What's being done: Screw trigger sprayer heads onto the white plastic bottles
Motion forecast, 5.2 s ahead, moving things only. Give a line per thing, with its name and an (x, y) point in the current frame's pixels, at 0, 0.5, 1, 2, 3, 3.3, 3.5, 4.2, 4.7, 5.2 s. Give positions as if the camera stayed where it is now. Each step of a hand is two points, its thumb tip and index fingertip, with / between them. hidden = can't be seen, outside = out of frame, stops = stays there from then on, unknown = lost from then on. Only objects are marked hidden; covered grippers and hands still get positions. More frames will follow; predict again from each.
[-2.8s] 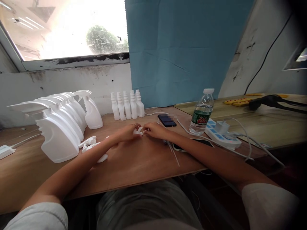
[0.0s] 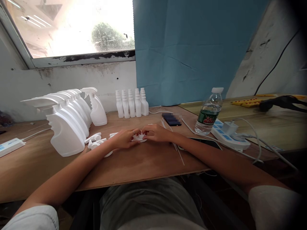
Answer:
thin white dip tube: hidden hidden hidden (171, 136) (157, 107) (157, 107) (157, 107) (149, 105) (155, 110) (147, 105)
left hand: (140, 142)/(140, 136) (138, 141)/(140, 137) (138, 141)/(139, 135) (139, 142)/(142, 130) (140, 142)/(139, 136) (140, 142)/(141, 134) (140, 142)/(140, 134) (139, 142)/(141, 134) (139, 142)/(141, 135) (140, 131)/(141, 124)
right hand: (143, 138)/(142, 135) (143, 137)/(143, 136) (143, 137)/(140, 135) (173, 132)/(175, 134) (145, 120)/(146, 122) (145, 121)/(146, 124) (143, 126)/(144, 126) (142, 130)/(144, 133) (142, 132)/(143, 134) (145, 132)/(147, 131)

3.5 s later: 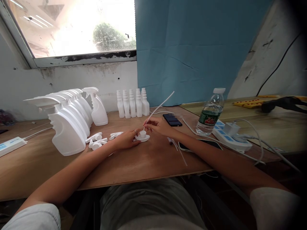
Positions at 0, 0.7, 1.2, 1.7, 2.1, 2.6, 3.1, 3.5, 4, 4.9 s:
white trigger sprayer head: (143, 136) (142, 137) (143, 137) (140, 137) (140, 137) (140, 137) (139, 135) (216, 38) (227, 27) (188, 44)
white plastic bottle: (120, 105) (120, 105) (120, 105) (120, 105) (120, 105) (121, 104) (120, 103) (122, 95) (128, 102) (132, 104)
thin white dip tube: (158, 107) (150, 105) (156, 110) (148, 105) (147, 103) (144, 103) (147, 99) (168, 73) (167, 63) (157, 74)
left hand: (140, 142)/(141, 134) (140, 142)/(142, 134) (140, 142)/(142, 135) (141, 131)/(142, 124) (122, 109)/(118, 102) (122, 112)/(116, 107) (122, 110)/(118, 106) (117, 104)/(117, 97) (119, 108)/(123, 102) (123, 111)/(127, 103)
right hand: (144, 126)/(145, 126) (143, 130)/(145, 133) (143, 132)/(144, 134) (146, 132)/(148, 132) (148, 134)/(139, 132) (148, 133)/(138, 134) (146, 129)/(139, 130) (208, 51)/(193, 56) (217, 38)/(201, 42) (182, 54)/(171, 58)

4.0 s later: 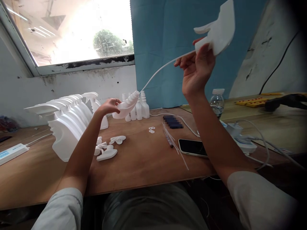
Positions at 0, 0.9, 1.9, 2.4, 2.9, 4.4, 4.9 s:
white trigger sprayer head: (220, 31) (182, 48) (134, 95) stops
white plastic bottle: (126, 107) (129, 109) (133, 127) stops
thin white dip tube: (163, 67) (154, 78) hidden hidden hidden hidden hidden
left hand: (118, 112)/(122, 105) (123, 115)/(126, 107) (132, 95)/(132, 91) stops
right hand: (210, 42)/(195, 46) (177, 58)/(167, 62) (135, 99)/(132, 103) (132, 105)/(134, 100) (134, 101)/(138, 101) (133, 101)/(134, 99) (133, 101)/(134, 98)

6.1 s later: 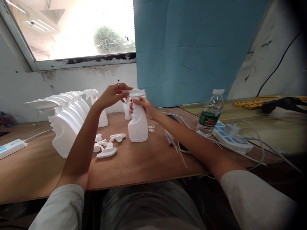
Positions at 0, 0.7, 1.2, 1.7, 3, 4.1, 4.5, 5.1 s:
white trigger sprayer head: (136, 94) (135, 94) (135, 94) (115, 88) (90, 93) (86, 95) stops
white trigger sprayer head: (118, 137) (118, 137) (118, 137) (118, 137) (118, 137) (138, 136) stops
white plastic bottle: (138, 125) (139, 126) (139, 126) (123, 120) (97, 118) stops
left hand: (130, 94)/(133, 91) (111, 111)/(116, 108) (120, 102)/(124, 92) (113, 92)/(114, 87) (94, 94)/(85, 87) (136, 138)/(138, 134) (135, 136)/(138, 136) (136, 140)/(138, 129)
right hand: (133, 101)/(132, 100) (135, 107)/(128, 103) (135, 107)/(130, 103) (135, 114)/(134, 108) (144, 133)/(142, 132) (145, 133)/(146, 133) (145, 128)/(141, 128) (142, 137)/(138, 136)

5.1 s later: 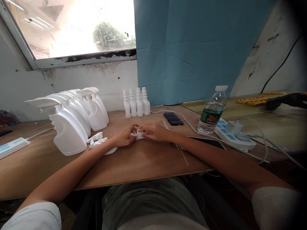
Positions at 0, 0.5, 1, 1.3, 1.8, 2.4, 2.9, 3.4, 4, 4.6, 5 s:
thin white dip tube: hidden hidden hidden hidden hidden (171, 137) (169, 132) (169, 106) (152, 106) (145, 105) (146, 105)
left hand: (137, 138)/(139, 127) (138, 140)/(139, 134) (137, 139)/(139, 135) (137, 140)/(138, 135) (136, 139)/(141, 132) (138, 140)/(138, 131) (138, 140)/(139, 130) (138, 140)/(140, 130) (138, 140)/(141, 129) (138, 140)/(139, 131) (138, 140)/(140, 129)
right hand: (143, 135)/(139, 134) (143, 138)/(140, 133) (144, 137)/(141, 136) (144, 137)/(140, 135) (159, 117)/(158, 120) (168, 128)/(167, 128) (158, 112)/(156, 112) (145, 121)/(144, 124) (141, 127)/(142, 130) (138, 126)/(141, 128) (139, 126)/(142, 128)

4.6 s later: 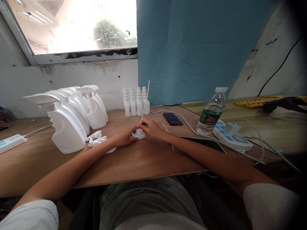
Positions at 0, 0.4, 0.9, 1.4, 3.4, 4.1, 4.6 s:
white trigger sprayer head: (139, 134) (139, 134) (139, 134) (139, 134) (146, 102) (199, 53) (200, 53)
white plastic bottle: (127, 103) (127, 103) (127, 103) (127, 103) hidden (126, 110) (124, 110)
thin white dip tube: (145, 104) (146, 104) (144, 104) (142, 104) (170, 127) (161, 79) (160, 79)
right hand: (138, 126)/(140, 128) (138, 125)/(142, 127) (137, 126)/(141, 128) (136, 127)/(142, 129) (150, 105)/(149, 102) (182, 50)/(173, 69) (183, 51)/(171, 69)

